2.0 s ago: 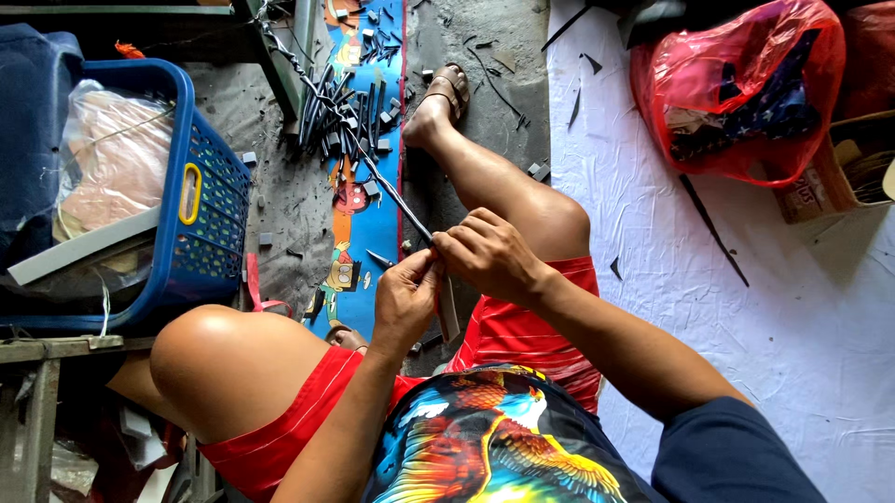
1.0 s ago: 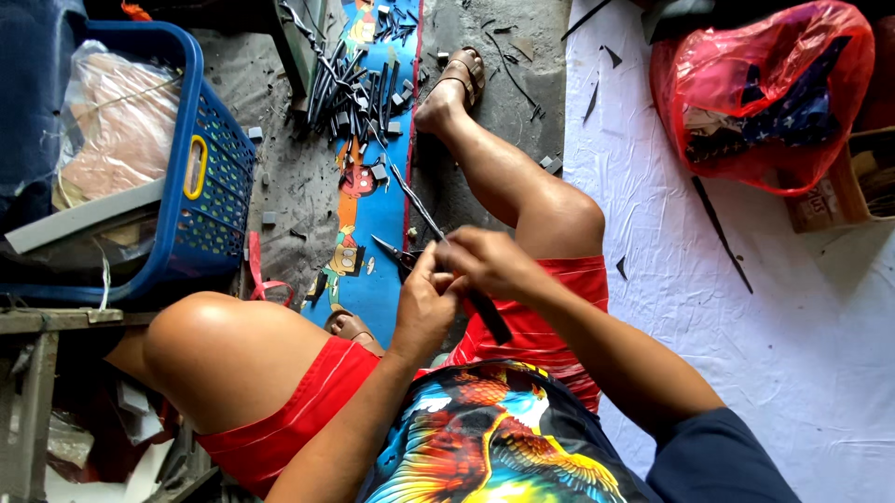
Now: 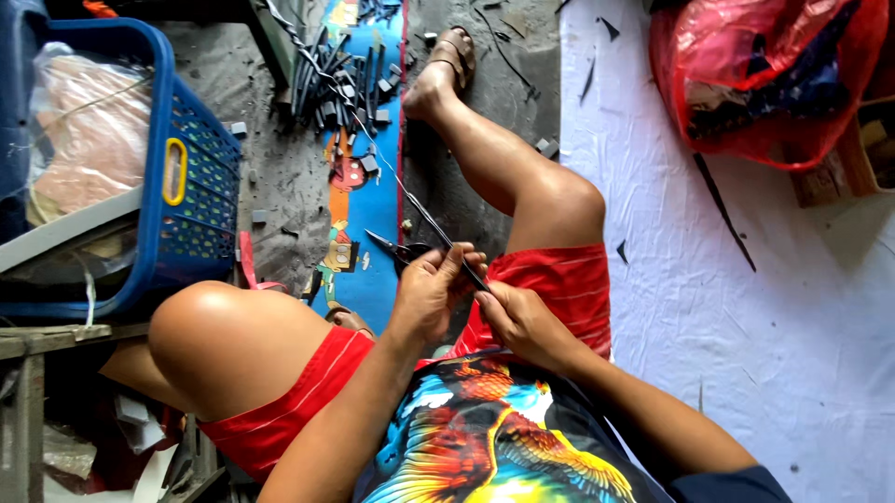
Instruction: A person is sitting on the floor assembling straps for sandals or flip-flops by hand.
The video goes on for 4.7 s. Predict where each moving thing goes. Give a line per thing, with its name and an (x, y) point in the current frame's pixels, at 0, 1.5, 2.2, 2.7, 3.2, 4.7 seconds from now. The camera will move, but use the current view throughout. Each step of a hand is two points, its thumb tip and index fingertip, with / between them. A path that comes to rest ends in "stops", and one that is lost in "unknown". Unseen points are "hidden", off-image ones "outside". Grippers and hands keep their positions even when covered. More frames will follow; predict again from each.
black sandal strap with orange tip: (461, 261) (476, 263) (469, 259) (481, 253) (481, 248) (487, 253)
left hand: (460, 245)/(471, 244) (519, 287)/(527, 302) (455, 221)/(467, 225) (503, 264)/(503, 252) (501, 258)/(514, 267) (505, 288)/(505, 299)
right hand: (479, 293)/(485, 320) (496, 277)/(501, 256) (487, 290)/(493, 315) (505, 308)/(517, 281) (519, 303)/(513, 314) (519, 285)/(519, 279)

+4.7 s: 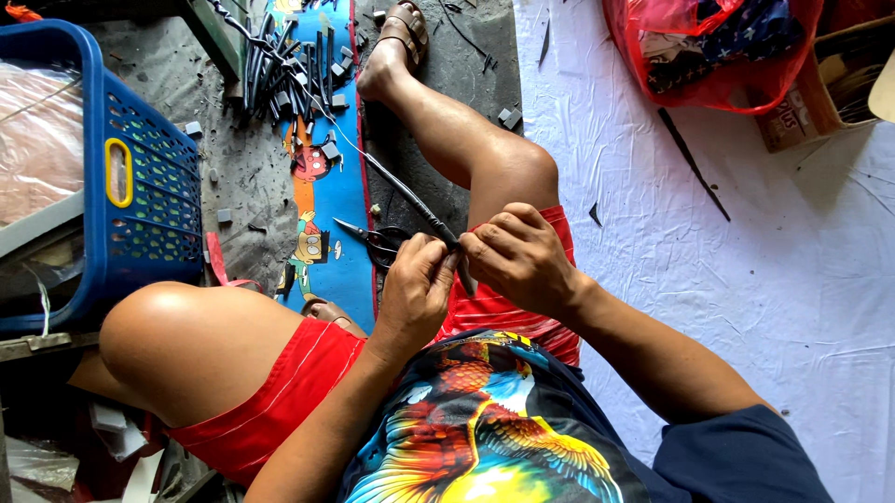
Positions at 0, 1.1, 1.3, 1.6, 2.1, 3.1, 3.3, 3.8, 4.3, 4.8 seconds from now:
black sandal strap with orange tip: (431, 219) (422, 240) (426, 231) (419, 211) (419, 208) (425, 193) (426, 199) (427, 207) (432, 203) (416, 211)
left hand: (454, 254)/(457, 265) (446, 258)/(454, 271) (460, 246)/(460, 257) (461, 237)/(462, 254) (461, 219)/(462, 247) (468, 223)/(468, 246) (468, 225)/(469, 247) (463, 239)/(472, 237) (441, 226)/(417, 207) (459, 248)/(465, 239)
right hand: (464, 247)/(464, 242) (460, 283)/(458, 274) (465, 260)/(463, 248) (470, 262)/(465, 259) (473, 254)/(465, 248) (467, 252)/(473, 213) (474, 250)/(474, 237) (476, 256)/(479, 253) (479, 249)/(478, 249) (461, 266)/(461, 250)

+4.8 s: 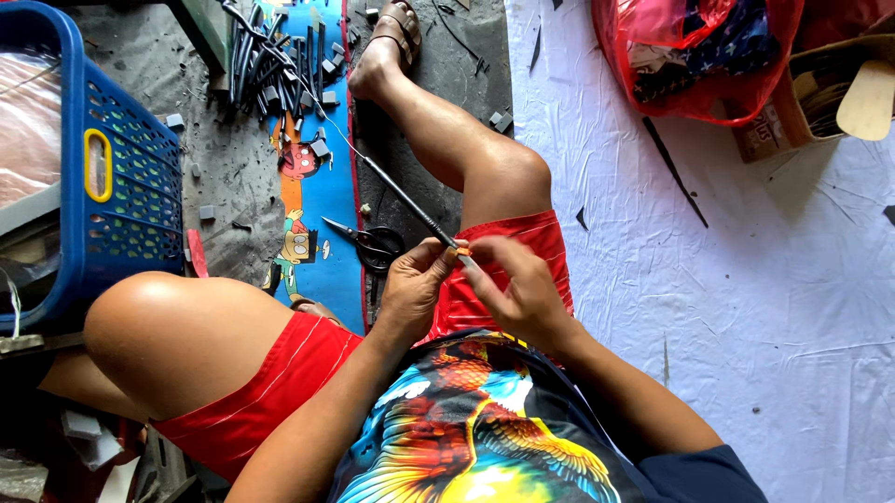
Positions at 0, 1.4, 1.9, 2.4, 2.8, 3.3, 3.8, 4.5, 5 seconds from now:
black sandal strap with orange tip: (418, 212) (421, 221) (418, 220) (434, 243) (428, 237) (439, 228) (439, 220) (433, 227) (434, 228)
left hand: (459, 250)/(465, 241) (464, 256)/(468, 265) (468, 264)/(473, 274) (402, 208)/(415, 199) (399, 195)/(414, 197) (442, 217)/(445, 208) (474, 242)/(475, 243) (456, 225)/(454, 220) (452, 238)/(457, 224)
right hand: (465, 268)/(464, 252) (475, 283)/(458, 267) (437, 256)/(433, 266) (454, 267)/(459, 300) (453, 264)/(459, 296) (465, 283)/(472, 244) (478, 264)/(466, 258) (473, 272)/(466, 259) (466, 275)/(458, 270)

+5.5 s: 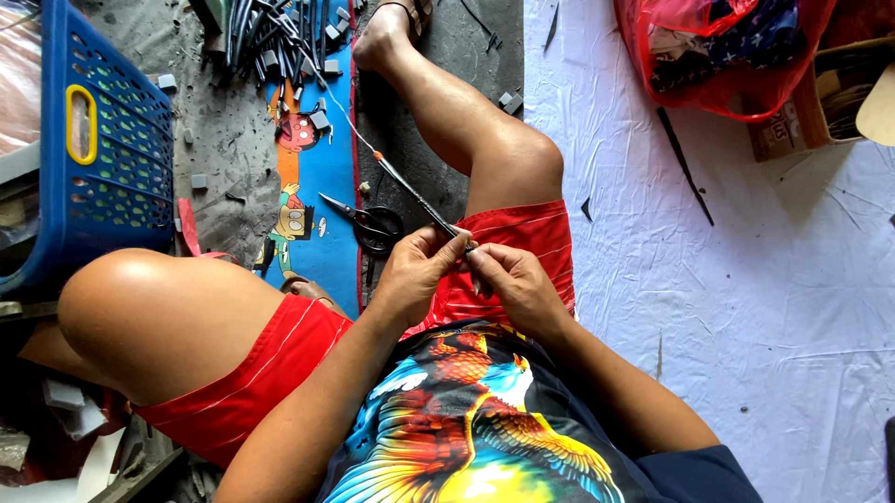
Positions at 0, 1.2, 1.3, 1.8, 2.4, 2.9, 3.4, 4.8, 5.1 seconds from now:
left hand: (465, 236)/(470, 233) (482, 258)/(488, 259) (477, 255)/(482, 257) (464, 252)/(464, 259) (471, 257)/(472, 258) (482, 247)/(488, 254) (467, 268)/(473, 263) (477, 242)/(477, 265) (475, 250)/(476, 263)
right hand: (474, 251)/(465, 268) (490, 254)/(474, 268) (486, 253)/(493, 221) (483, 245)/(477, 240) (485, 247)/(476, 242) (482, 252)/(477, 248) (482, 269)/(482, 265) (480, 272)/(474, 275) (484, 265)/(477, 269)

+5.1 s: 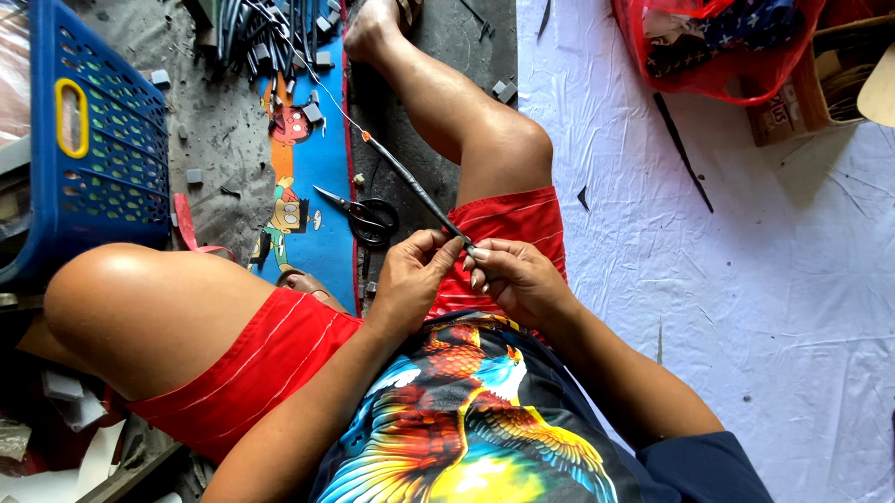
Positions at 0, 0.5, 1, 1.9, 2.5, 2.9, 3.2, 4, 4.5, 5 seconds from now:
black sandal strap with orange tip: (425, 198) (427, 198) (430, 199) (435, 215) (438, 214) (429, 207) (425, 201) (420, 224) (423, 217) (406, 210)
left hand: (466, 237)/(467, 250) (460, 251)/(456, 247) (463, 254)/(455, 246) (465, 237)/(478, 239) (485, 251)/(491, 254) (483, 270)/(488, 257) (476, 277)/(483, 264) (425, 209)/(435, 213) (383, 155)/(393, 151) (381, 166)/(395, 166)
right hand: (477, 253)/(470, 258) (473, 250)/(461, 259) (476, 249)/(462, 259) (478, 270)/(476, 266) (481, 275)/(484, 267) (471, 263)/(471, 244) (475, 262)/(474, 250) (463, 289)/(468, 276) (451, 213)/(429, 202) (424, 241)/(428, 264)

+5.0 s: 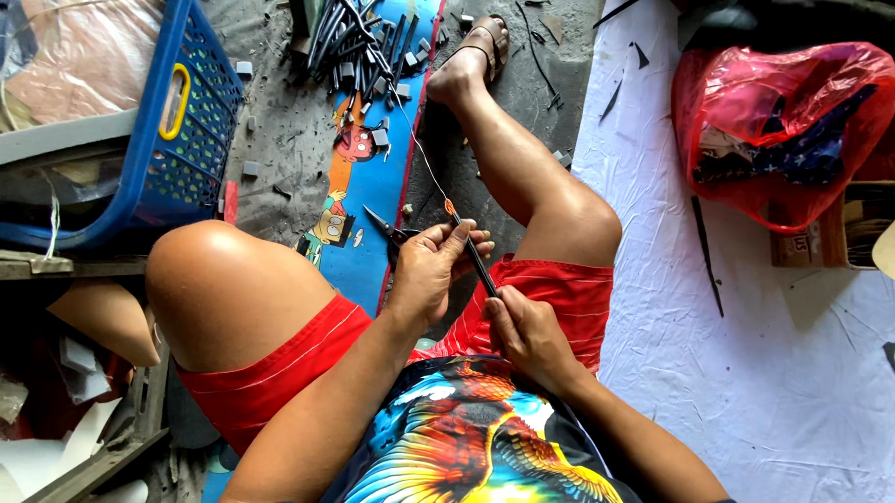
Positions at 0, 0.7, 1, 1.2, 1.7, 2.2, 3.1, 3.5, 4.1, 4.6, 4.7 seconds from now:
black sandal strap with orange tip: (480, 267) (481, 273) (472, 258) (451, 256) (400, 241) (371, 231) (435, 279) (418, 243) (413, 245) (423, 270) (416, 261)
left hand: (468, 222)/(476, 222) (467, 231)/(478, 229) (455, 216)/(446, 209) (440, 224)/(420, 217) (392, 224)/(365, 213) (354, 223)/(331, 213) (416, 233)/(410, 229) (412, 224)/(390, 208) (393, 227)/(385, 202) (392, 236)/(391, 232) (387, 235)/(384, 234)
right hand: (491, 302)/(487, 323) (501, 311)/(495, 329) (498, 284)/(486, 304) (454, 259)/(438, 270) (393, 233)/(372, 236) (337, 181)/(343, 198) (434, 285)/(426, 299) (410, 201)/(396, 201) (392, 213)/(394, 218) (390, 221)/(388, 225) (391, 221)/(386, 227)

